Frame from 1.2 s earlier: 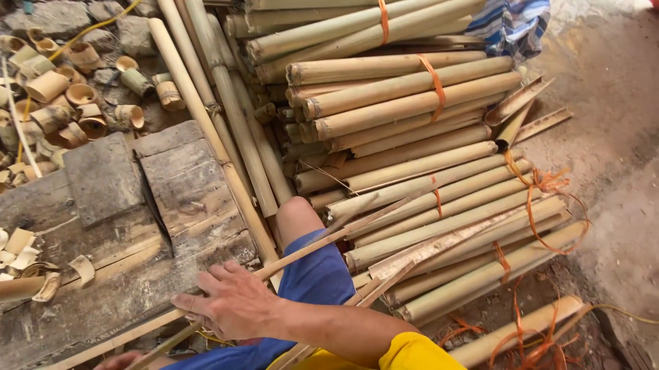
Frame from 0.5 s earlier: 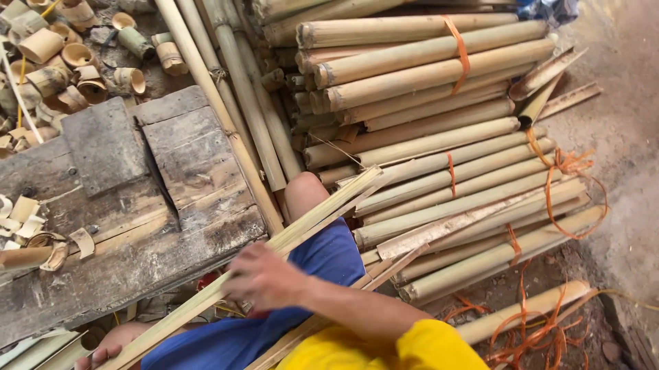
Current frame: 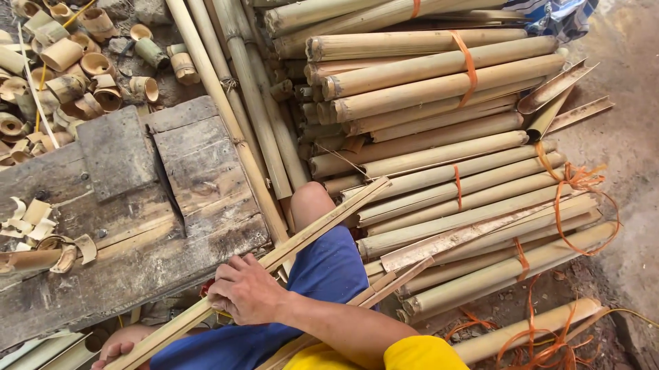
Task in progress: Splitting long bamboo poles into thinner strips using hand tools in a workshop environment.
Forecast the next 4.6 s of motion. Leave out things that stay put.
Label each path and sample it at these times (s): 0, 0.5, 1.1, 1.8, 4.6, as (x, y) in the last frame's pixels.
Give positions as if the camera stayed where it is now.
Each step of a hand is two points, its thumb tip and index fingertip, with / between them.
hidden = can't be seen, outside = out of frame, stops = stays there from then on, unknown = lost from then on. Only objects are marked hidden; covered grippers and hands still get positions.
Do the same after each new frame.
bunch of long split bamboo strips: (250, 275) (256, 271) (305, 201) (291, 188) hidden
right hand: (215, 305)/(214, 299) (225, 300)/(224, 296) (339, 195)/(340, 187) (326, 185)/(335, 173) unknown

